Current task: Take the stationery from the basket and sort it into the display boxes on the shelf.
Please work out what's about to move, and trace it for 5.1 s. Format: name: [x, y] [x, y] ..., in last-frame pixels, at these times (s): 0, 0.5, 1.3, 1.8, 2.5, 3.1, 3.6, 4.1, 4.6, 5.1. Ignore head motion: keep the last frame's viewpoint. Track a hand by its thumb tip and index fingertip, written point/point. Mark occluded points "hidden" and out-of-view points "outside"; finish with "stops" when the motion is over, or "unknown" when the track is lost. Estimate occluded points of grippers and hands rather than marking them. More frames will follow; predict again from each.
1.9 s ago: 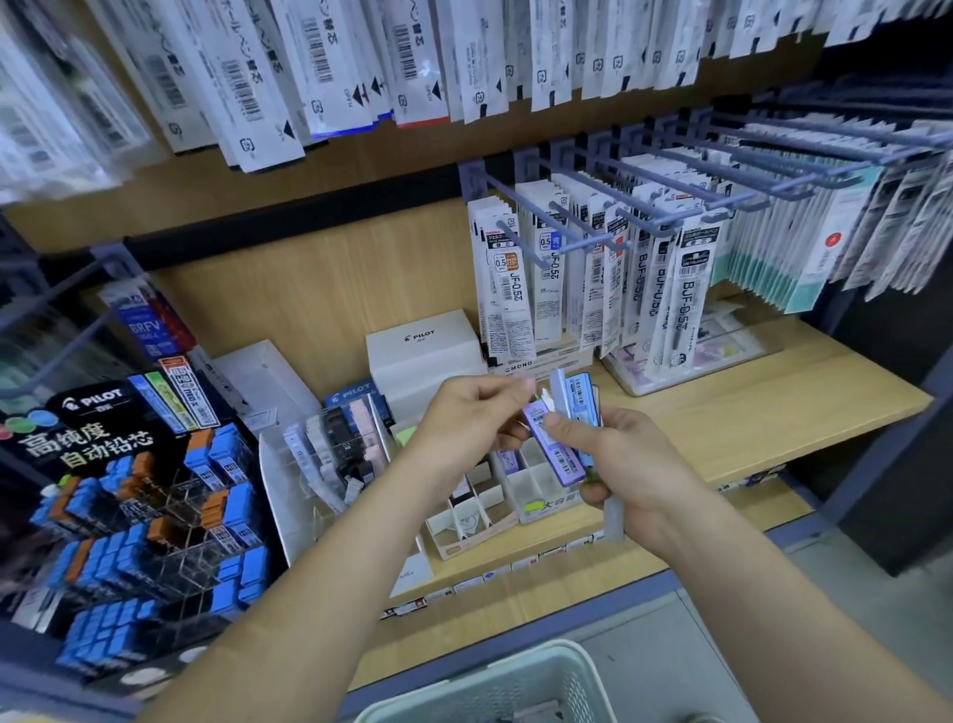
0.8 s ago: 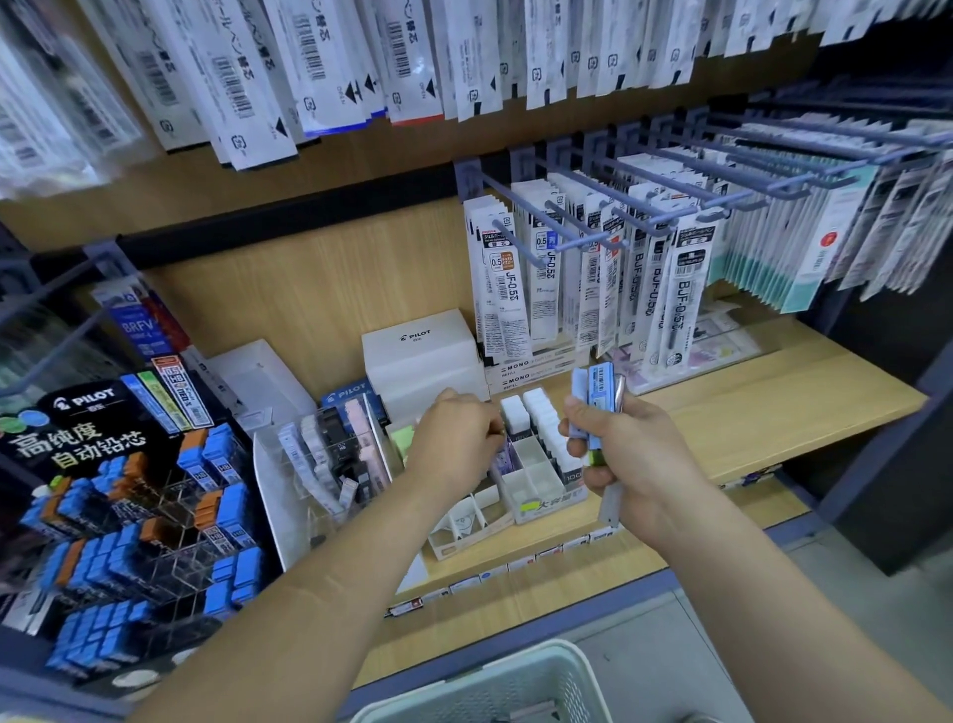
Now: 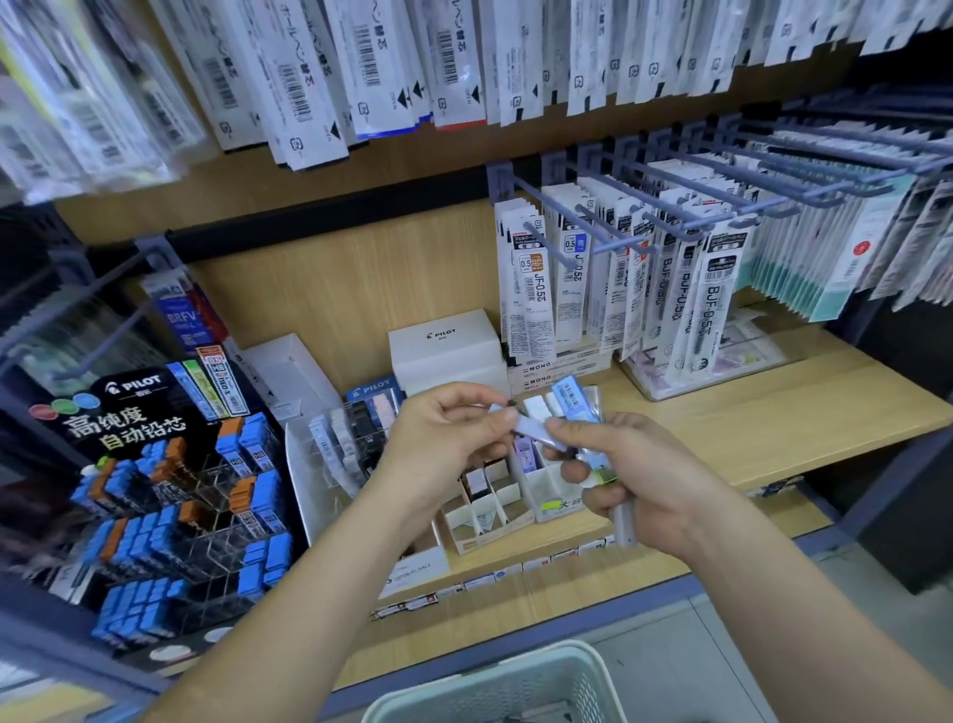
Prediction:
blue lead refill case with green cap: [578, 413] [559, 420] [562, 438] [486, 482] [399, 455] [385, 465] [394, 458] [402, 460] [410, 467] [419, 465]
pale translucent lead case: [530, 428] [488, 444] [386, 441] [335, 490] [324, 495] [289, 478] [295, 446] [313, 446] [312, 454] [304, 431]
pale translucent lead case: [624, 522] [599, 531] [622, 522] [547, 548] [485, 550] [436, 551] [446, 548] [458, 550] [461, 548] [466, 545]
left hand: [518, 417]/[513, 405] [469, 449]/[468, 437] [373, 402]/[374, 412] [323, 450]/[321, 449] [326, 464]/[325, 459] [288, 450]/[292, 448] [274, 412]/[276, 407] [297, 419]/[314, 407] [300, 433]/[319, 420] [359, 460]/[362, 447]
right hand: [540, 430]/[539, 436] [524, 424]/[524, 439] [549, 422]/[552, 435] [467, 474]/[464, 474] [381, 472]/[385, 477] [358, 480]/[355, 473] [363, 480]/[365, 467] [375, 473]/[374, 469] [372, 454]/[389, 473] [385, 457]/[392, 468]

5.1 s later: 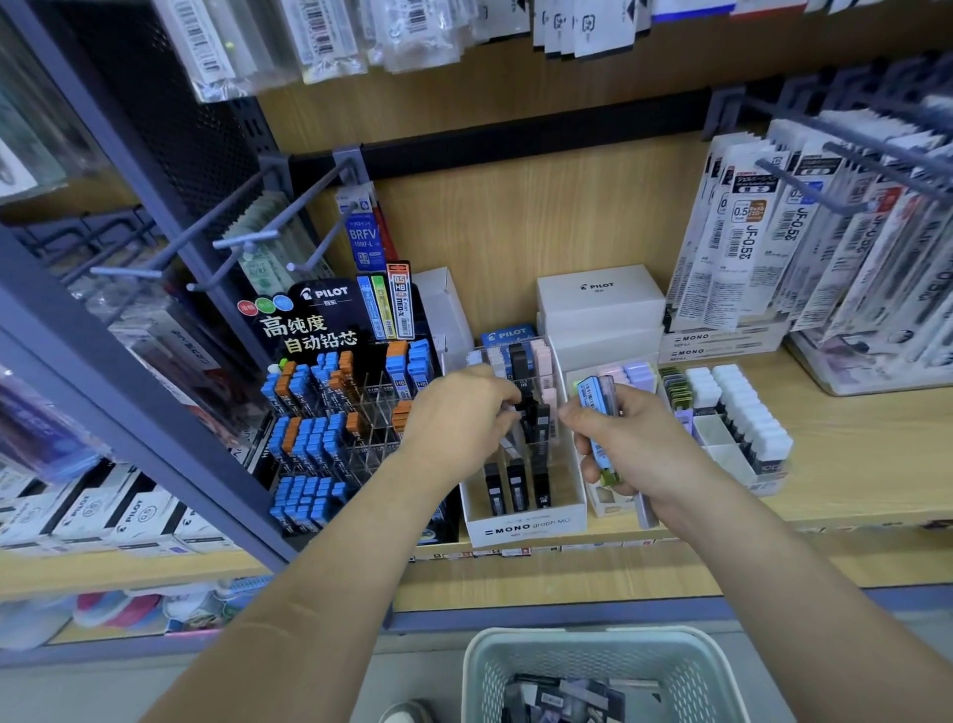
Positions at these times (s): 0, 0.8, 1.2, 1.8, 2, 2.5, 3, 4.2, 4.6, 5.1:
blue lead refill case with green cap: [597, 417] [568, 421] [575, 416] [592, 419] [597, 418] [606, 434] [612, 434] [695, 400] [698, 423] hidden
pale translucent lead case: [508, 444] [507, 441] [503, 440] [502, 443] [502, 440] [508, 436] [512, 435] hidden [515, 426] [515, 426]
dark lead case with white cap: hidden hidden hidden hidden hidden hidden hidden [872, 406] [911, 423] [867, 424]
pale translucent lead case: [646, 510] hidden hidden [635, 511] [636, 509] [638, 508] [645, 515] [868, 481] [925, 507] [865, 498]
left hand: [519, 402]/[519, 390] [509, 403]/[520, 386] [511, 399]/[505, 399] [493, 421]/[491, 416] [499, 408]/[492, 411] [505, 408]/[508, 395] [522, 410]/[516, 377] [669, 353]/[683, 346] [698, 391]/[705, 393] [800, 400]/[790, 427]
right hand: [560, 402]/[567, 416] [542, 432]/[548, 434] [547, 428]/[552, 427] [561, 411]/[564, 417] [564, 409]/[565, 413] [578, 378]/[574, 412] [598, 376]/[582, 423] [849, 351]/[840, 373] [908, 352]/[867, 391] [868, 367]/[854, 397]

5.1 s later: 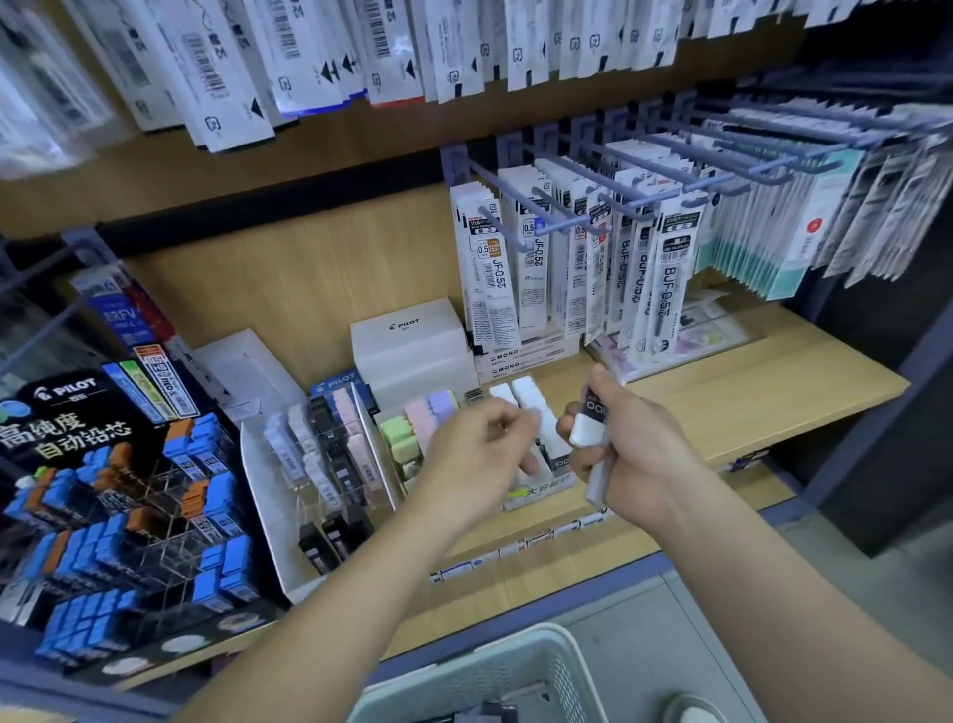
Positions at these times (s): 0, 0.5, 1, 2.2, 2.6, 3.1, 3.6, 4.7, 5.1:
dark lead case with white cap: [591, 417] [528, 423] [516, 424] [518, 414] hidden hidden hidden hidden hidden
pink lead case: hidden [570, 388] [546, 392] [590, 404] [547, 414] [445, 431] [314, 432] [353, 460] [360, 465]
pale translucent lead case: [599, 480] [545, 448] [541, 463] [644, 466] [619, 477] [554, 470] [497, 463] [469, 444] [444, 447]
left hand: [535, 409]/[534, 433] [543, 470]/[525, 475] [520, 445]/[504, 449] [514, 393]/[514, 403] [536, 408]/[543, 410] [417, 419]/[424, 406] [289, 402]/[299, 388] [352, 426]/[343, 433] [365, 433]/[360, 434]
right hand: [585, 370]/[578, 397] [547, 367]/[527, 393] [513, 374]/[508, 406] [575, 383]/[583, 387] [551, 391]/[566, 397] [468, 449]/[473, 438] [477, 458]/[451, 418] [445, 438]/[440, 421] [440, 450]/[441, 436]

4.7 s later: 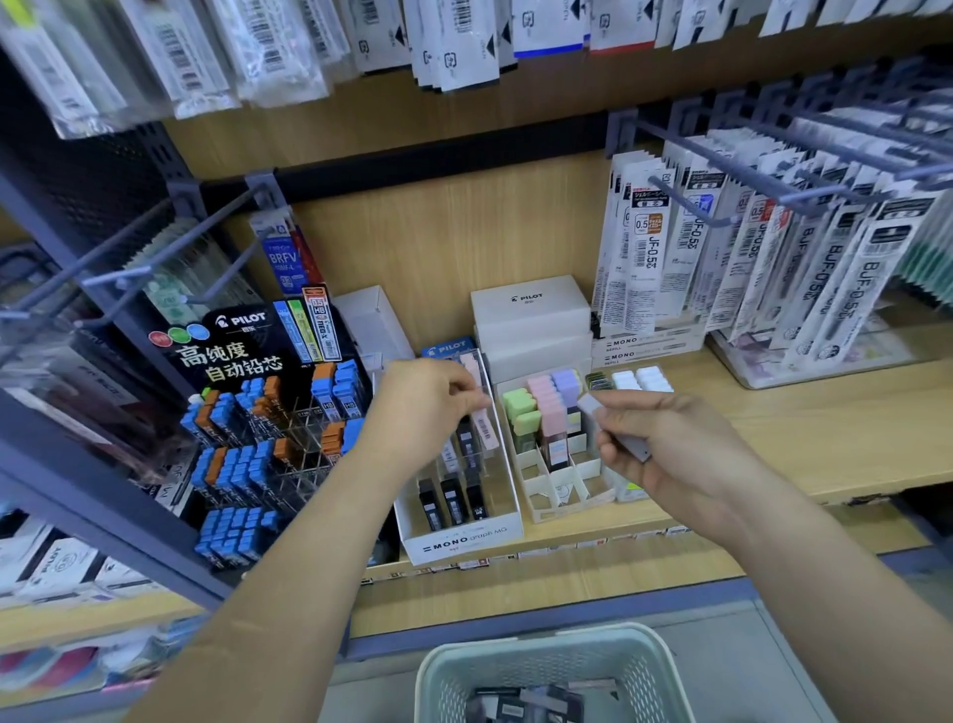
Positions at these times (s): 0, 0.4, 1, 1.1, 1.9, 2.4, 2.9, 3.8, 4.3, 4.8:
pale translucent lead case: [614, 426] [587, 425] [593, 421] [584, 417] [411, 389] [437, 397] [420, 407] [415, 443] [429, 440] [438, 449]
left hand: [486, 391]/[475, 396] [495, 399]/[489, 400] [489, 409]/[481, 414] [480, 396]/[482, 406] [382, 369]/[383, 361] [413, 396]/[415, 394] [431, 410]/[435, 366] [412, 410]/[412, 401] [418, 408]/[421, 397] [443, 433]/[442, 406]
right hand: [589, 416]/[581, 398] [583, 428]/[584, 413] [580, 427]/[593, 386] [574, 425]/[586, 388] [503, 424]/[493, 411] [459, 397]/[456, 389] [490, 383]/[481, 375] [516, 418]/[496, 414] [517, 419]/[499, 418] [477, 450]/[447, 431]

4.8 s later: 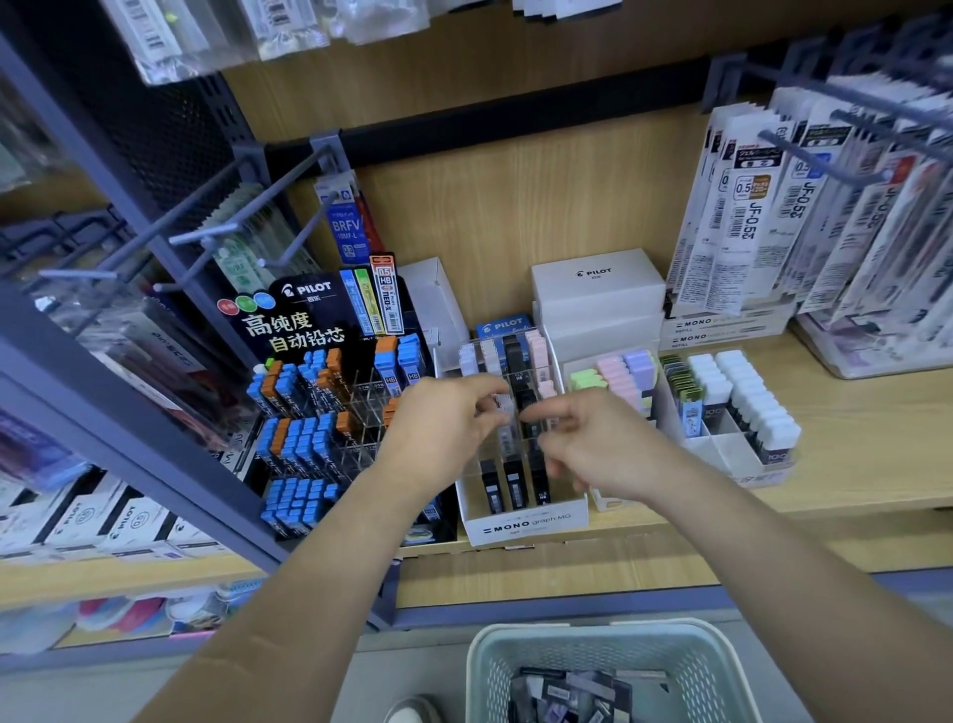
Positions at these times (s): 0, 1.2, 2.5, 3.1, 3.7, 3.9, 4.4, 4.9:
bunch of assorted lead cases: [573, 695] [573, 695] [573, 695] [594, 714] [598, 709] [607, 709] outside outside
translucent violet lead case: hidden hidden hidden hidden [577, 709] [587, 706] [546, 672] [556, 595]
left hand: [509, 413]/[508, 384] [490, 412]/[497, 391] outside outside/[572, 693] outside/[600, 720] outside [577, 675]/[580, 701] [598, 597]/[590, 651]
right hand: [547, 432]/[513, 411] [511, 458]/[502, 392] outside/[638, 702] [602, 718]/[616, 702] [588, 707]/[593, 708] [599, 692]/[609, 706] [663, 667]/[654, 695] [588, 654]/[582, 714]

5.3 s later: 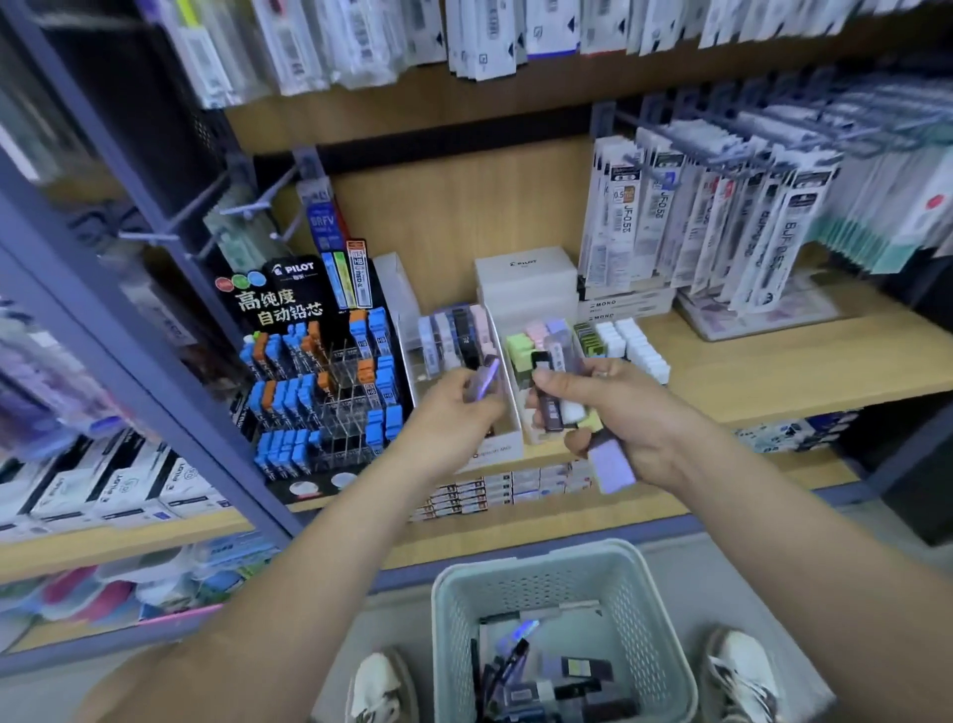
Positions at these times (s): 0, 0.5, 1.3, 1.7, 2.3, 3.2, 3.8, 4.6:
bunch of assorted lead cases: [584, 417] [545, 395] [529, 402] [560, 377] [568, 371] [558, 364] stops
black lead case: [546, 391] [511, 364] [476, 364] [467, 360] [482, 367] [470, 359] [473, 362] [476, 375]
translucent violet lead case: [482, 380] [489, 372] [506, 375] [551, 345] [549, 340] [547, 331] [553, 326] [551, 325]
left hand: [506, 387]/[500, 393] [529, 386]/[536, 377] [479, 372]/[485, 369] [468, 358]/[470, 356] [476, 344]/[504, 325] [467, 342]/[476, 324] [465, 334]/[475, 318] [477, 352]/[485, 341]
right hand: [528, 381]/[530, 385] [501, 354]/[501, 358] [488, 391]/[487, 385] [531, 353]/[534, 353] [534, 352]/[542, 351] [526, 344]/[530, 341] [533, 333]/[536, 332] [533, 337]/[532, 335]

